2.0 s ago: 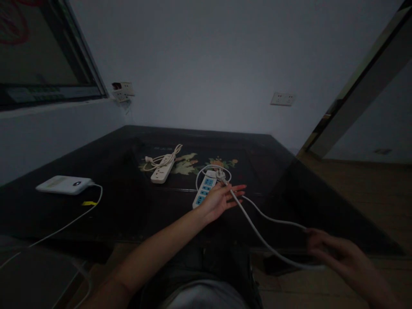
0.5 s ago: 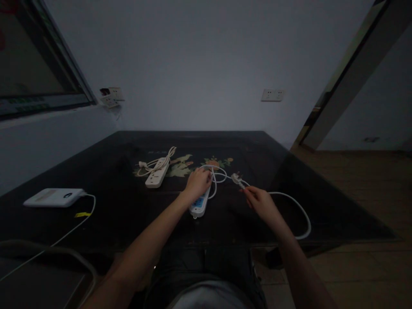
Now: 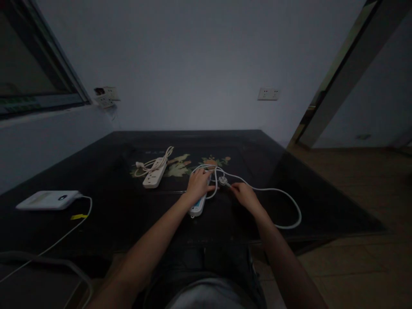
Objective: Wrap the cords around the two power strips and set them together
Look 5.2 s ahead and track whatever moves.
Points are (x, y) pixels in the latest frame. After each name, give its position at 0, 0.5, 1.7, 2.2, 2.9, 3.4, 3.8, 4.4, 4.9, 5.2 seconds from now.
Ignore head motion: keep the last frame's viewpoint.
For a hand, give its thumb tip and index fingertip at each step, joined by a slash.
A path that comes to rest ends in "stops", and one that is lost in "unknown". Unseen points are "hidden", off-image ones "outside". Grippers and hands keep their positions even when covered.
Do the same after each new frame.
white power strip with blue sockets and cord: (200, 195) (199, 196) (201, 193) (200, 193) (201, 193) (199, 194) (201, 194) (183, 148) (143, 93) (124, 77)
left hand: (216, 188)/(214, 173) (215, 186)/(217, 165) (143, 125)/(130, 121) unknown
right hand: (230, 188)/(229, 192) (223, 187)/(219, 186) (225, 187)/(227, 191) (226, 188)/(229, 192) (208, 174)/(209, 158) (225, 137)/(224, 137) (268, 116)/(268, 113) (245, 150)/(243, 148) (231, 179)/(230, 181) (221, 212)/(220, 208)

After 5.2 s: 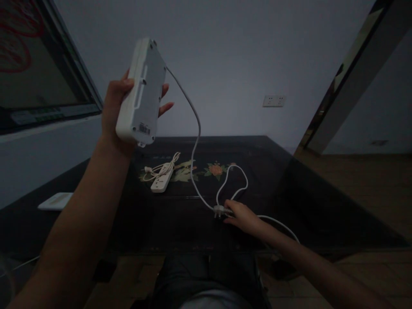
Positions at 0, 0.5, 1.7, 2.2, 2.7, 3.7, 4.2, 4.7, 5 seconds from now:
white power strip with blue sockets and cord: (142, 93) (135, 98) (192, 172) (198, 189) (208, 217) (211, 230) (201, 202) (203, 210) (205, 221)
left hand: (139, 86)/(147, 62) (135, 91)/(133, 63) (194, 163)/(194, 143) (199, 188)/(208, 174) unknown
right hand: (227, 218)/(226, 214) (250, 142)/(259, 140) (259, 180)/(261, 179) (254, 191)/(257, 194) (223, 191)/(220, 193) (198, 195)/(204, 205) (209, 206)/(199, 202) (219, 194)/(219, 200) (219, 173)/(219, 183)

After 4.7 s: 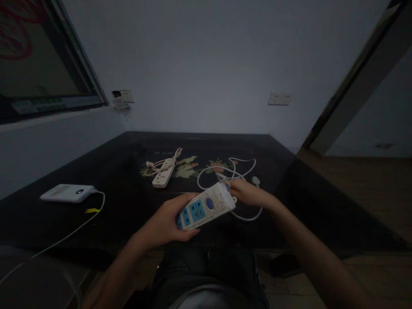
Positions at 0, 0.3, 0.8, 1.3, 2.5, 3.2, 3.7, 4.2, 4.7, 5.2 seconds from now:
white power strip with blue sockets and cord: (205, 207) (207, 218) (212, 230) (196, 196) (206, 214) (199, 198) (184, 180) (184, 184) (185, 186) (195, 196)
left hand: (196, 229)/(203, 198) (195, 242)/(207, 210) (199, 254)/(214, 222) (195, 215)/(190, 186) (192, 223)/(202, 201) (192, 212)/(190, 188) (185, 193)/(179, 178) (186, 193)/(183, 183) (189, 195)/(185, 184) (189, 210)/(190, 190)
right hand: (222, 192)/(221, 198) (222, 170)/(222, 180) (201, 206)/(199, 212) (213, 204)/(208, 200) (212, 202)/(217, 196) (209, 191)/(203, 193) (207, 201)/(204, 199) (208, 205)/(206, 202) (203, 212)/(202, 210) (212, 201)/(213, 203)

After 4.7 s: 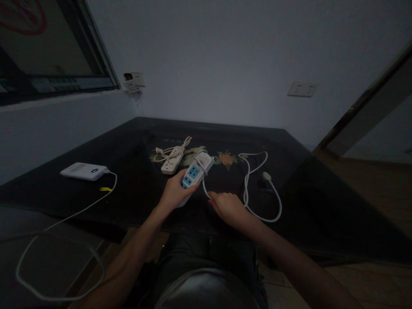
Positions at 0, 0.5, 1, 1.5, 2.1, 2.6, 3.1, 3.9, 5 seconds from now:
white power strip with blue sockets and cord: (194, 174) (204, 185) (206, 206) (212, 207) (199, 171) (200, 173) (209, 196) (220, 186) (207, 166)
left hand: (198, 184)/(193, 172) (196, 198)/(199, 178) (193, 210)/(206, 192) (199, 215)/(207, 191) (197, 183)/(191, 169) (200, 184)/(194, 170) (201, 205)/(209, 185) (211, 199)/(209, 173) (200, 182)/(195, 164)
right hand: (210, 201)/(210, 199) (222, 192)/(222, 193) (220, 193)/(222, 192) (220, 185)/(223, 194) (216, 201)/(212, 197) (216, 199)/(211, 197) (219, 186)/(224, 183) unknown

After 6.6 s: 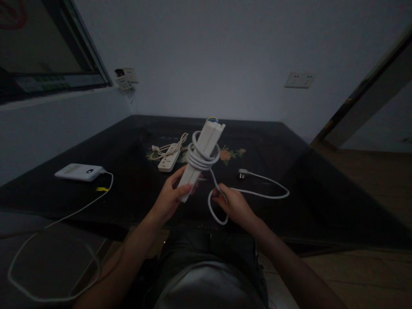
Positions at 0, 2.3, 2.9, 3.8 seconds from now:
white power strip with blue sockets and cord: (200, 160) (195, 161) (158, 93) (166, 104)
left hand: (193, 184)/(195, 169) (194, 198)/(170, 157) (172, 129)/(151, 98) (173, 127)/(159, 102)
right hand: (215, 198)/(214, 196) (228, 216)/(222, 213) (237, 214)/(230, 213) (241, 172)/(232, 174)

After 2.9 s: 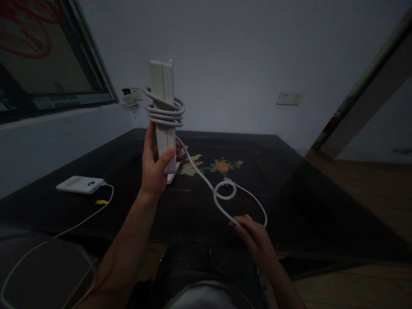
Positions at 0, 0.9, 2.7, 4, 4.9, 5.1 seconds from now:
white power strip with blue sockets and cord: (164, 118) (171, 125) outside (202, 138) (233, 180) (235, 189)
right hand: (235, 226)/(228, 225) (237, 185)/(229, 187) (246, 140)/(247, 148) (245, 175)/(244, 177) unknown

